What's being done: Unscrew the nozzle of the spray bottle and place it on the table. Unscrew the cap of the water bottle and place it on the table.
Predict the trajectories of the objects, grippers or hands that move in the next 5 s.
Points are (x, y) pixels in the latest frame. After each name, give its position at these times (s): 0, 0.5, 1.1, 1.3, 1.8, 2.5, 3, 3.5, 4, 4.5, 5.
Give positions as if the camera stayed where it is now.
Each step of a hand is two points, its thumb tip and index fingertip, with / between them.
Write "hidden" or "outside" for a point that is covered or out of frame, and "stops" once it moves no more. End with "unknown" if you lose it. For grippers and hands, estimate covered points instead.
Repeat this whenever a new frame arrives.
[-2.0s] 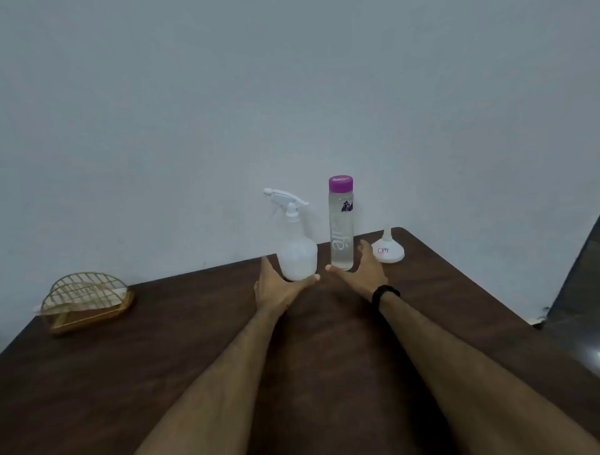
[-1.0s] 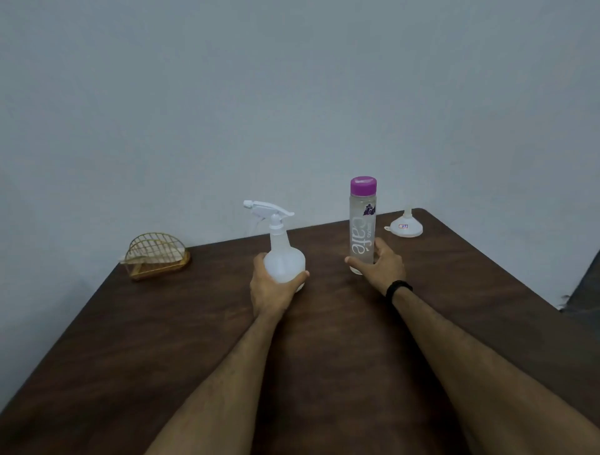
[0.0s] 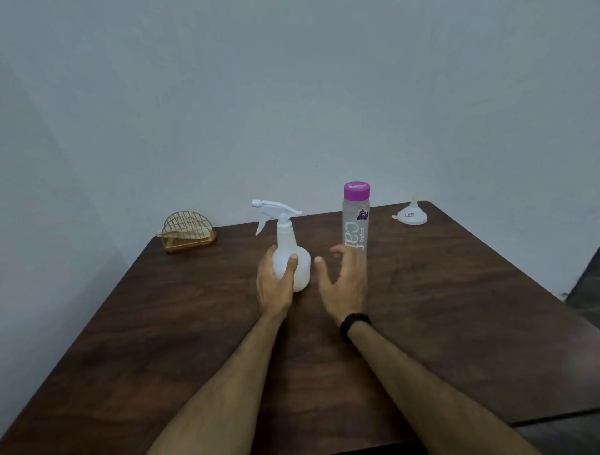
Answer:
white spray nozzle with tube: (278, 210) (282, 216) (285, 219) (285, 219) (285, 220) (286, 220) (279, 203) (176, 78) (228, 263) (233, 272) (239, 281)
left hand: (296, 254)/(272, 245) (281, 217)/(264, 200) (280, 191)/(283, 206) (287, 243)/(297, 239) (295, 239)/(293, 227) (304, 233)/(291, 228) (293, 214)/(282, 216) (195, 98)/(202, 110) (235, 273)/(231, 274) (248, 242)/(230, 240) (375, 185)/(350, 160)
right hand: (318, 257)/(335, 248) (281, 270)/(299, 249) (277, 268)/(301, 253) (277, 267)/(299, 252) (276, 266)/(300, 251) (275, 266)/(298, 251) (277, 266)/(300, 250) (276, 269)/(299, 250) (278, 268)/(300, 249) (307, 252)/(322, 244) (339, 257)/(366, 231)

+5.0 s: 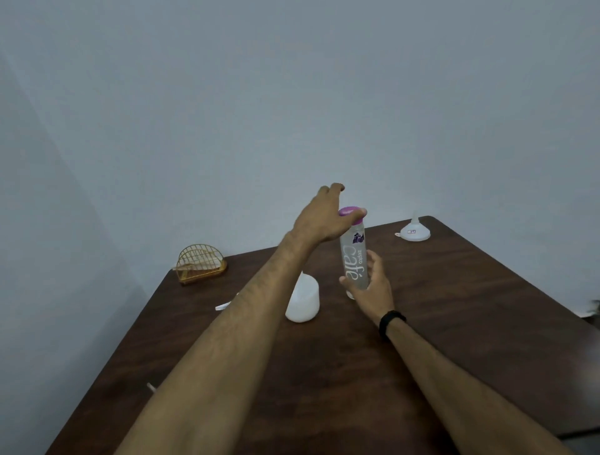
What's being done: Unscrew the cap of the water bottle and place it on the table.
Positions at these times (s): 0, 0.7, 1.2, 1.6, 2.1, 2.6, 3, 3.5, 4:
purple bottle cap: (351, 214) (352, 217) (349, 219) (352, 215) (353, 216) (318, 187) (259, 290) (258, 322) (253, 325)
left hand: (364, 209)/(341, 187) (366, 233)/(326, 218) (373, 222)/(343, 205) (372, 223)/(352, 195) (348, 228)/(370, 209) (330, 185)/(312, 184) (265, 289)/(253, 281) (271, 320)/(258, 304) (307, 274)/(282, 265)
right hand: (340, 279)/(366, 251) (342, 282)/(357, 262) (341, 284)/(357, 262) (341, 282)/(357, 260) (340, 282)/(357, 261) (341, 282)/(357, 263) (340, 282)/(355, 267) stops

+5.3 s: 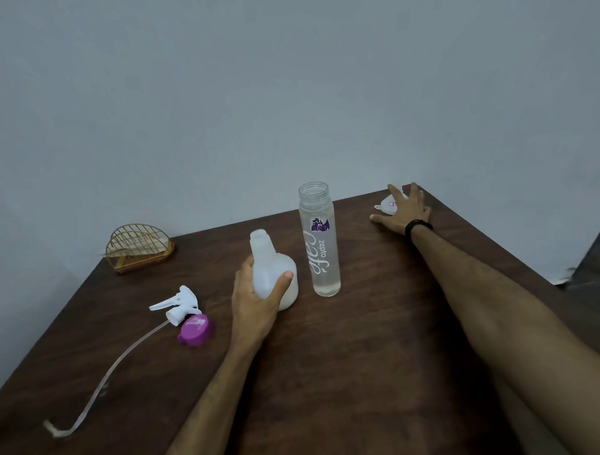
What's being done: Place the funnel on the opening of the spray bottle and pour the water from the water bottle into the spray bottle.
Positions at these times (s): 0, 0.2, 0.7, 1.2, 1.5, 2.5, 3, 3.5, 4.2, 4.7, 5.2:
white spray bottle body: (273, 276) (273, 276) (271, 277) (270, 280) (268, 281) (260, 299) (256, 301) (257, 306) (261, 300) stops
clear water bottle with cafe lettering: (320, 241) (320, 241) (320, 241) (320, 241) (320, 241) (320, 241) (320, 241) (320, 241) (315, 242) (306, 241) (309, 220)
white plastic funnel: (391, 204) (384, 209) (385, 242) (376, 288) (356, 295) (241, 222) (239, 238) (240, 236) (241, 232) stops
left hand: (287, 274)/(255, 252) (287, 274)/(255, 251) (286, 276)/(255, 255) (284, 279)/(253, 257) (284, 281)/(253, 261) (277, 298)/(244, 277) (277, 298)/(243, 274) (248, 257)/(248, 259) (248, 252)/(252, 255) stops
right hand: (370, 217)/(388, 189) (370, 217)/(378, 197) (382, 224)/(384, 226) (374, 266)/(368, 267) (362, 265)/(352, 270) (251, 227)/(252, 235) (248, 243)/(253, 236) (260, 210)/(257, 244) (283, 229)/(307, 197) (274, 235)/(278, 200) (286, 227)/(271, 191)

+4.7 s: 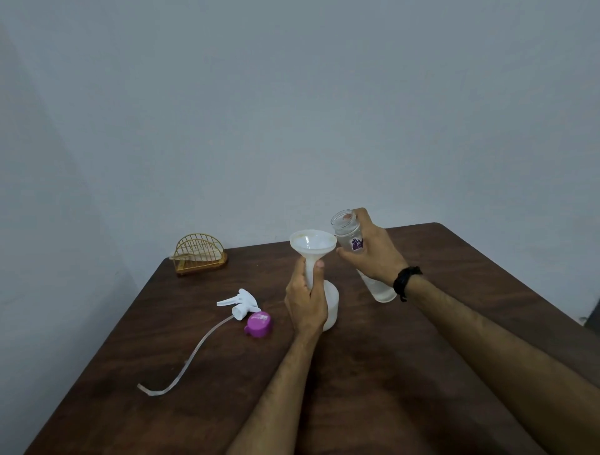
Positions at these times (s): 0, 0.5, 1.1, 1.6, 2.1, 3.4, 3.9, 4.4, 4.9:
clear water bottle with cafe lettering: (362, 256) (364, 240) (365, 228) (369, 227) (371, 226) (374, 221) (377, 218) stops
left hand: (318, 260)/(317, 261) (317, 261)/(318, 261) (317, 262)/(318, 263) (317, 261)/(317, 263) (315, 262)/(315, 259) (329, 263)/(312, 254) (347, 253)/(296, 228) (337, 248)/(298, 231) (337, 248)/(299, 232)
right hand: (339, 248)/(345, 222) (348, 243)/(339, 215) (351, 233)/(332, 206) (349, 235)/(333, 209) (352, 234)/(330, 211) (357, 230)/(331, 209) (357, 229)/(331, 207) (360, 224)/(331, 206) (361, 223)/(330, 207)

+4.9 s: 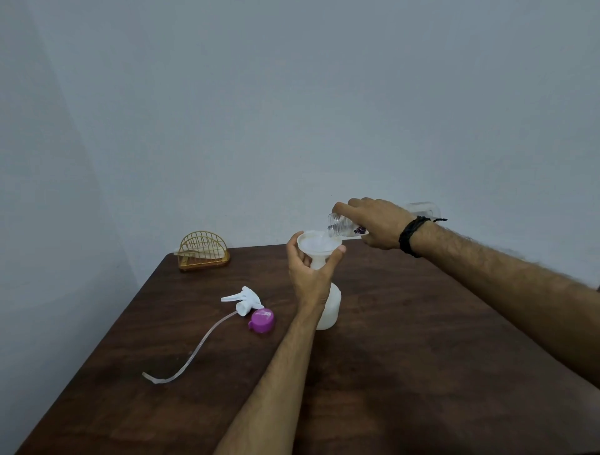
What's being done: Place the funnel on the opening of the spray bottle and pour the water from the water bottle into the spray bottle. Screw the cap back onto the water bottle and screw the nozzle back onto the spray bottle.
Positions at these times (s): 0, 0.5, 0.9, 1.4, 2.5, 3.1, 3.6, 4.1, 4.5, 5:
clear water bottle with cafe lettering: (382, 220) (385, 215) (386, 213) (385, 209) (377, 189) (375, 240) (372, 264) stops
white plastic funnel: (319, 245) (320, 244) (321, 245) (321, 245) (321, 244) (322, 244) (321, 244) (313, 230) (268, 242) (222, 351)
left hand: (343, 249)/(307, 232) (346, 247)/(308, 230) (347, 246)/(308, 230) (346, 246)/(308, 230) (345, 244)/(307, 228) (345, 246)/(307, 229) (345, 246)/(308, 228) (337, 231)/(301, 216) (296, 246)/(253, 216) (235, 368)/(208, 334)
right hand: (365, 227)/(338, 210) (367, 222)/(339, 210) (365, 218)/(338, 208) (368, 216)/(337, 206) (367, 210)/(334, 211) (355, 250)/(347, 220) (352, 253)/(369, 228) (346, 284)/(373, 259) (350, 296)/(376, 274) (348, 303)/(375, 280)

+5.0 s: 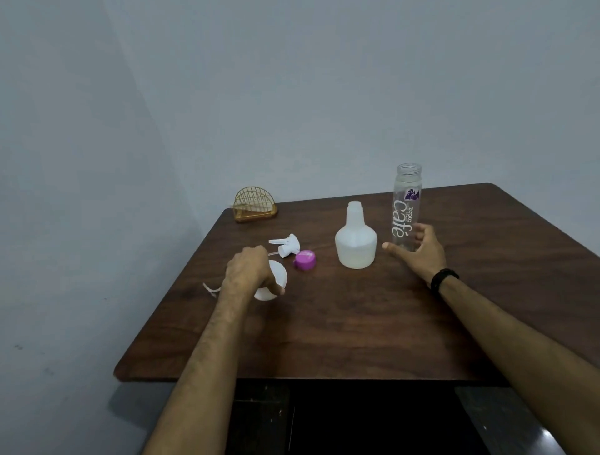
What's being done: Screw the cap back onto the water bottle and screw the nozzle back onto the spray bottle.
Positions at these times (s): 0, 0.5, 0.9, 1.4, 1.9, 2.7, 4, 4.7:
purple bottle cap: (305, 260) (305, 260) (309, 255) (314, 250) (368, 162) (408, 172) stops
white plastic funnel: (271, 280) (278, 297) (269, 293) stops
left hand: (282, 292)/(259, 266) (299, 283)/(272, 263) (328, 264)/(317, 242) (317, 257)/(316, 243) (377, 158)/(366, 149) (426, 172)/(415, 162) (397, 170)/(398, 177) (419, 172)/(406, 170)
right hand: (383, 245)/(413, 226) (389, 248)/(408, 230) (390, 250)/(408, 231) (390, 247)/(408, 227) (386, 237)/(403, 216) stops

